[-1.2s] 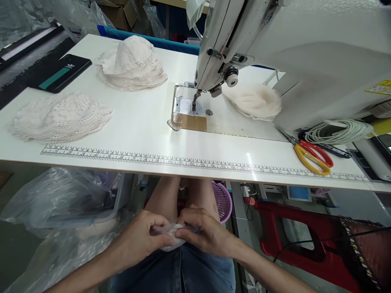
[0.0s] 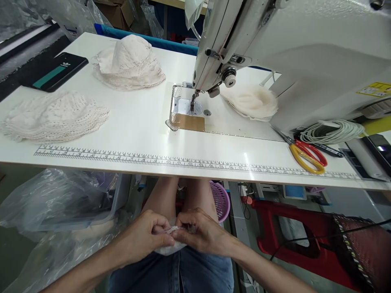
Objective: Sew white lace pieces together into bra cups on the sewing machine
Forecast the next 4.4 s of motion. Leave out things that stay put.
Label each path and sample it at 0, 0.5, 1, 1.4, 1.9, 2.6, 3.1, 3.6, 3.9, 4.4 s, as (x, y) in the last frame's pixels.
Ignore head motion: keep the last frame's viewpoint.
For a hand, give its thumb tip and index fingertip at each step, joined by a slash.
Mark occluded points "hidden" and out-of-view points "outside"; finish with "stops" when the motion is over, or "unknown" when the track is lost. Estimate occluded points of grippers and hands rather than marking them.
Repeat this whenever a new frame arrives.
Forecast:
sewn white lace bra cup: (169, 242) (170, 245) (176, 244) (187, 239) (190, 237) (194, 236) (185, 243) (186, 239) (186, 236) (188, 236)
red and yellow scissors: (303, 151) (303, 151) (303, 151) (303, 151) (303, 151) (296, 178) (226, 248) (223, 243) stops
left hand: (176, 239)/(161, 242) (182, 239)/(167, 247) (184, 237)/(170, 248) (200, 227)/(184, 234) unknown
right hand: (173, 235)/(179, 237) (175, 252)/(181, 241) (178, 243)/(185, 239) (191, 235)/(195, 235) (294, 180)/(287, 180) (301, 188)/(302, 176) (230, 271)/(220, 234) (226, 269)/(218, 234) (226, 264)/(219, 235) (225, 266)/(219, 235)

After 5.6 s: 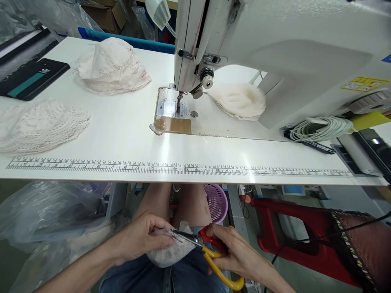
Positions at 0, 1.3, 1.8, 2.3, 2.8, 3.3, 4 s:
sewn white lace bra cup: (171, 248) (134, 211) (70, 68) (116, 64) (111, 65) stops
red and yellow scissors: (209, 249) (267, 155) stops
white lace piece: hidden hidden hidden hidden (11, 125) outside (35, 119)
right hand: (204, 272)/(205, 242) (128, 216)/(141, 218) (79, 14)/(97, 41) (136, 46)/(142, 49) (77, 108)/(79, 116) (73, 115)/(72, 122) (65, 121)/(61, 124)

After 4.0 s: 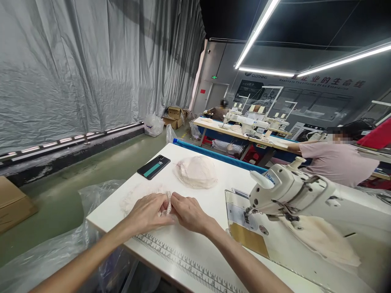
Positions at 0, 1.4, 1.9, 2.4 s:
white lace piece: (165, 204) (156, 206) hidden hidden
white lace piece: hidden (159, 218) (176, 213) outside
left hand: (170, 214)/(163, 212) (167, 199)/(165, 197) unknown
right hand: (175, 208)/(173, 210) (176, 203)/(172, 207) (214, 198)/(205, 197) outside/(339, 292)

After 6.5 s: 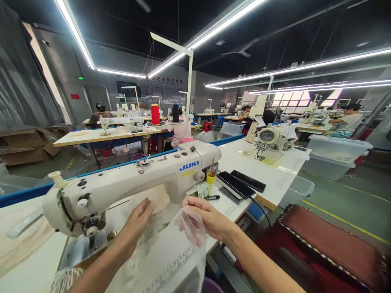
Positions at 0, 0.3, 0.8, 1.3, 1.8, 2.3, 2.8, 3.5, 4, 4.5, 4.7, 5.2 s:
red and yellow scissors: hidden (192, 221) (192, 221) (192, 221) (192, 221) (192, 221) (192, 221) (189, 217) (201, 216) stops
sheer mesh lining piece: (183, 244) outside hidden hidden outside outside outside (133, 255) (139, 233) (142, 236) stops
sheer mesh lining piece: hidden (147, 203) (147, 203) (147, 203) (147, 203) (147, 203) (147, 203) (147, 203) (146, 205) (132, 243) (129, 292) outside
left hand: (152, 198)/(154, 198) (164, 292)/outside unknown
right hand: (185, 206)/(188, 214) (163, 281)/(156, 273) outside outside unknown

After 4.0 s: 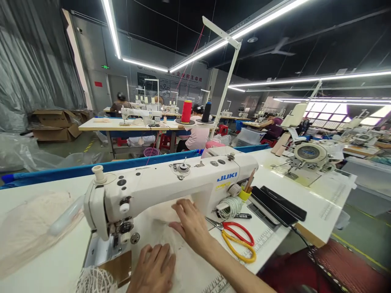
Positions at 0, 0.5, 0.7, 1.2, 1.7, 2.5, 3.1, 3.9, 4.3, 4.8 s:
white lace piece: (93, 282) (93, 282) (93, 282) (93, 282) (93, 282) outside outside outside outside outside
white lace piece: (180, 269) (178, 271) (177, 272) (175, 274) (175, 274) (177, 247) (186, 258) stops
sheer mesh lining piece: (165, 244) (169, 249) (170, 252) (170, 252) (170, 252) (177, 234) (185, 241) stops
sheer mesh lining piece: (171, 212) (170, 266) outside outside hidden outside outside outside outside outside
left hand: (168, 267)/(173, 257) (161, 270)/(186, 263) (180, 290)/outside outside unknown
right hand: (173, 222)/(173, 210) outside outside outside unknown

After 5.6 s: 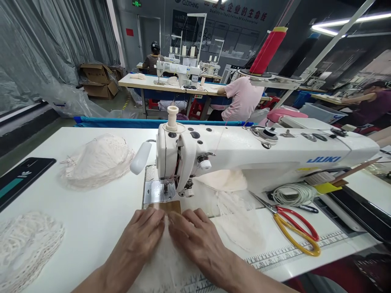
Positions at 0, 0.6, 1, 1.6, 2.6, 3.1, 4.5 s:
white lace piece: (165, 247) (165, 213) (167, 211) (167, 210) (166, 208) (166, 210) (159, 187)
sheer mesh lining piece: (166, 265) (167, 232) (168, 229) (169, 233) (170, 230) (168, 234) (168, 201)
left hand: (159, 226)/(168, 227) (161, 203)/(167, 202) unknown
right hand: (181, 227)/(177, 235) (182, 203)/(174, 206) (184, 198)/(181, 205) (177, 229)/(177, 233) (179, 234)/(176, 241) (175, 241)/(175, 245) (170, 212)/(174, 197)

